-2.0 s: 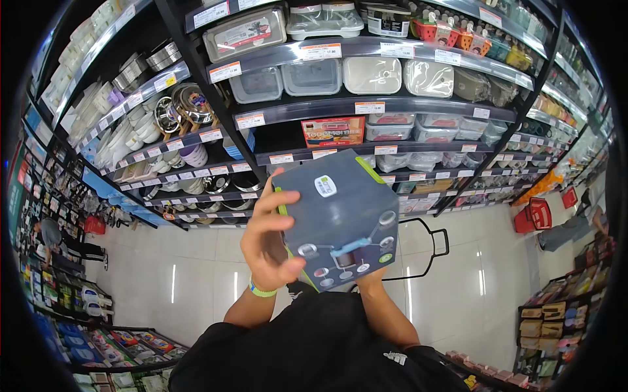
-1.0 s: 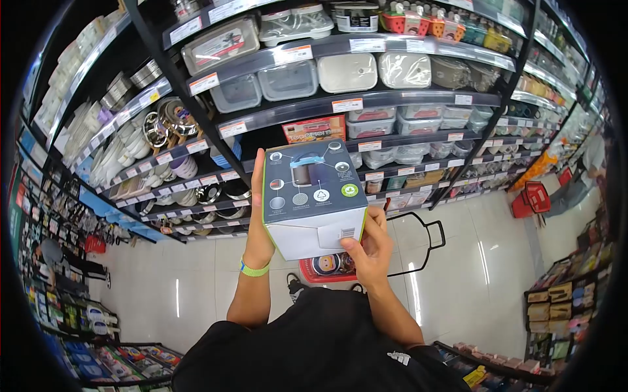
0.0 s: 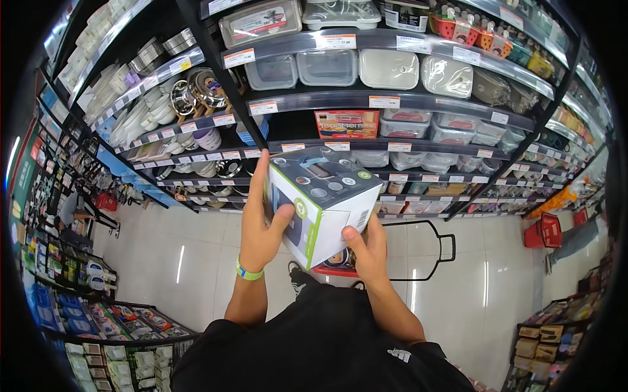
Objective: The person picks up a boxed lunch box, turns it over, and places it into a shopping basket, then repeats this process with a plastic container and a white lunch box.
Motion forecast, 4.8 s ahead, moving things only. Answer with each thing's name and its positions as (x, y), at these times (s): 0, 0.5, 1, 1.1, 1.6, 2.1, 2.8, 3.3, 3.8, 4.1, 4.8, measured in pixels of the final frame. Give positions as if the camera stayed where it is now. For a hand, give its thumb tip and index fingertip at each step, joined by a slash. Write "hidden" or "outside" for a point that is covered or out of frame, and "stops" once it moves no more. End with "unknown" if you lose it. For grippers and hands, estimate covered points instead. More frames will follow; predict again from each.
gray and green boxed lunch box: (321, 203) (331, 182) (329, 179) (333, 178) (338, 171) (340, 179) (329, 196) (327, 188) (336, 200) (355, 225) (345, 258)
left hand: (292, 203)/(266, 154) (283, 180)/(274, 146) (267, 168)/(301, 157) (277, 160)/(308, 152) (292, 146)/(316, 124) (285, 140)/(323, 127) (276, 168)/(306, 160) (280, 163)/(302, 156) (295, 179)/(313, 171) (329, 200)/(336, 194) (337, 243)/(337, 247)
right hand: (345, 228)/(352, 198) (355, 222)/(358, 188) (344, 227)/(372, 187) (342, 228)/(367, 189) (337, 210)/(403, 168) (345, 216)/(358, 183) (336, 235)/(378, 185) (336, 228)/(385, 177) (346, 231)/(392, 180) (366, 251)/(391, 219) (355, 263)/(357, 263)

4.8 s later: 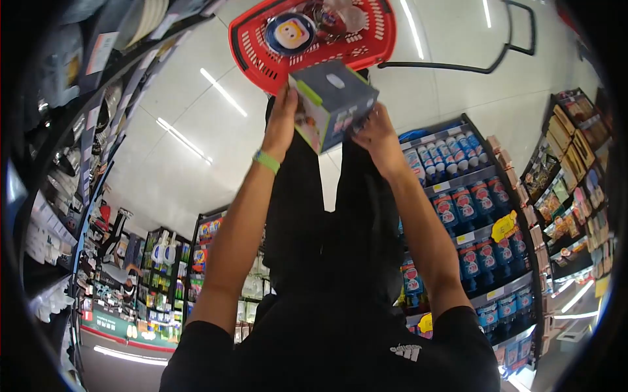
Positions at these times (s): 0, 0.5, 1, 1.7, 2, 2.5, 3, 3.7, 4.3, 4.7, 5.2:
gray and green boxed lunch box: (331, 102) (299, 38) (290, 42) stops
left hand: (291, 88)/(295, 82) (269, 31)/(277, 30) (281, 47)/(265, 44) (260, 142)/(263, 133) (249, 201)/(248, 187) (232, 215)/(235, 203) (179, 199)/(180, 187) unknown
right hand: (365, 121)/(363, 101) (306, 34)/(313, 32) (298, 53)/(310, 40) (394, 127)/(398, 138) (433, 156)/(428, 148) (381, 155)/(380, 143) (317, 166)/(328, 156) unknown

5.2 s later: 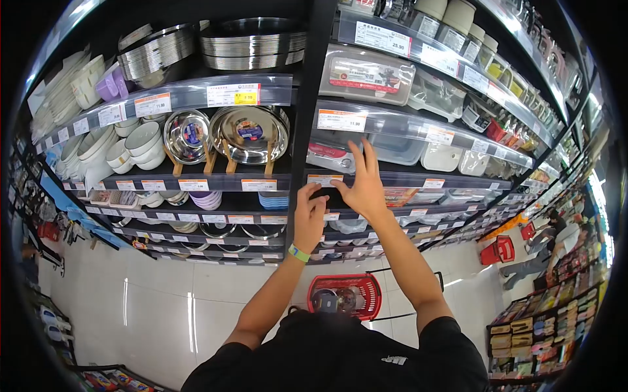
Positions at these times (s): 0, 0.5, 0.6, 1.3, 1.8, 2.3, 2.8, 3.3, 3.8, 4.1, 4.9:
clear plastic container with red and white label: (336, 154) (333, 153) (334, 152) (359, 161) (416, 239) (439, 266) (441, 279) (449, 270) (448, 282) (437, 287) (446, 272)
left hand: (322, 201)/(317, 185) (328, 214)/(322, 194) (329, 217)/(323, 196) (347, 234)/(334, 215) (417, 265)/(422, 223) (454, 296)/(425, 266) (455, 303)/(427, 282) (463, 298)/(438, 268) (465, 317)/(436, 287) (454, 326)/(421, 296) (465, 309)/(434, 271)
right hand: (341, 179)/(355, 144) (356, 174)/(348, 144) (359, 174)/(353, 146) (401, 186)/(404, 158) (461, 248)/(470, 219) (486, 271)/(479, 242) (489, 277)/(478, 248) (499, 278)/(492, 245) (498, 288)/(490, 252) (487, 293)/(478, 258) (492, 284)/(478, 256)

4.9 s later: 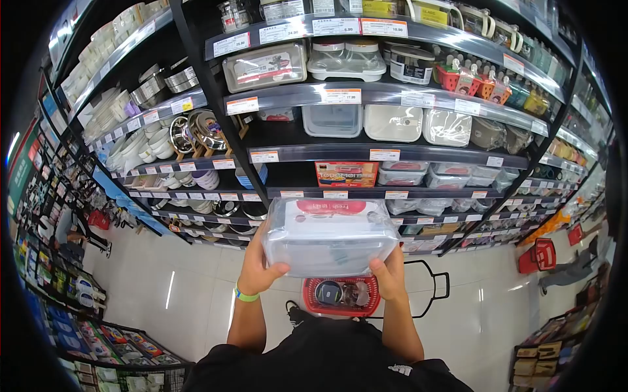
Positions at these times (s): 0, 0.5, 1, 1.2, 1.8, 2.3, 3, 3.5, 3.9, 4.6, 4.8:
clear plastic container with red and white label: (330, 237) (327, 249) (338, 243) (351, 240) (335, 248) (331, 266) (310, 249) (329, 239) (333, 248) (340, 245) (342, 244)
left hand: (289, 268)/(276, 218) (293, 283)/(274, 236) (308, 273)/(287, 216) (314, 270)/(299, 212) (296, 288)/(304, 249) (308, 235)/(315, 217) (288, 271)/(252, 213) (310, 273)/(272, 220) (307, 281)/(278, 244) (308, 279)/(279, 250) (304, 275)/(279, 249)
right hand: (372, 262)/(376, 223) (369, 267)/(371, 229) (377, 261)/(390, 218) (387, 258)/(401, 220) (365, 241)/(360, 216) (351, 245)/(335, 229) (353, 249)/(348, 234) (341, 270)/(364, 226) (349, 273)/(370, 231) (355, 271)/(376, 233) (365, 270)/(382, 231)

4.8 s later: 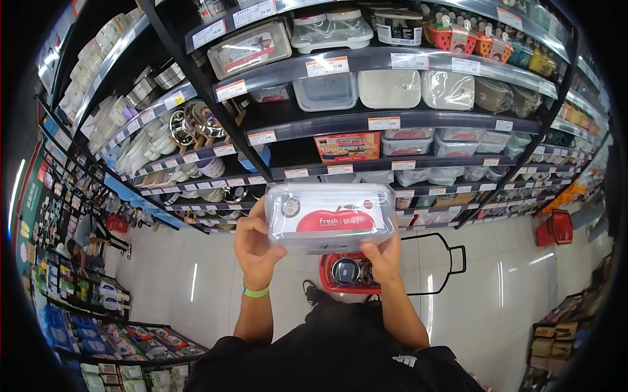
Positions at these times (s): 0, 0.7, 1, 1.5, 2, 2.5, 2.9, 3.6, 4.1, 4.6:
clear plastic container with red and white label: (331, 219) (320, 212) (324, 212) (319, 219) (337, 218) (331, 221) (323, 213) (334, 233) (342, 234) (341, 233)
left hand: (287, 253)/(264, 227) (279, 227)/(262, 214) (283, 227)/(264, 192) (253, 228)/(261, 190) (271, 202)/(282, 179) (265, 207)/(272, 180) (252, 217)/(254, 188) (265, 231)/(277, 208) (276, 240)/(293, 203) (270, 234)/(288, 208)
right hand: (359, 246)/(379, 202) (382, 231)/(374, 198) (388, 221)/(376, 199) (383, 212)/(367, 198) (401, 223)/(376, 208) (398, 221)/(370, 209) (393, 216)/(371, 196) (397, 217)/(374, 192) (403, 213)/(375, 194) (403, 215)/(376, 196)

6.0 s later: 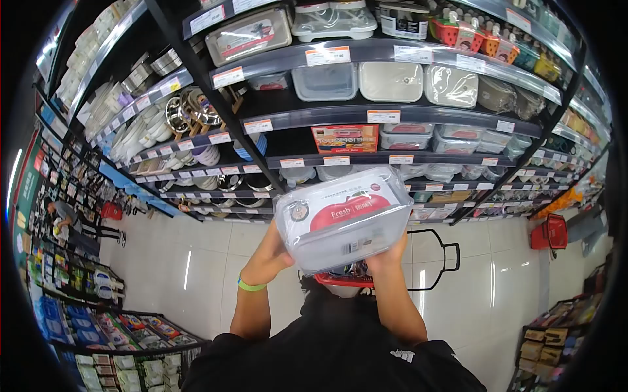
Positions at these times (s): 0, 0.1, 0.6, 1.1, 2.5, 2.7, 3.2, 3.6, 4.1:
clear plastic container with red and white label: (342, 219) (340, 220) (347, 215) (338, 207) (338, 213) (333, 201) (340, 192) (332, 192) (344, 187)
left hand: (292, 255)/(288, 203) (289, 252)/(288, 208) (281, 227)/(288, 198) (275, 236)/(280, 207) (278, 263)/(287, 208) (273, 242)/(286, 197) (283, 230)/(282, 180) (279, 232)/(271, 176) (283, 223)/(282, 179)
right hand: (406, 210)/(380, 197) (408, 215)/(380, 198) (416, 234)/(385, 208) (397, 229)/(366, 203) (402, 232)/(370, 207) (401, 237)/(375, 201) (394, 232)/(375, 199) (389, 230)/(370, 200) (372, 238)/(381, 197)

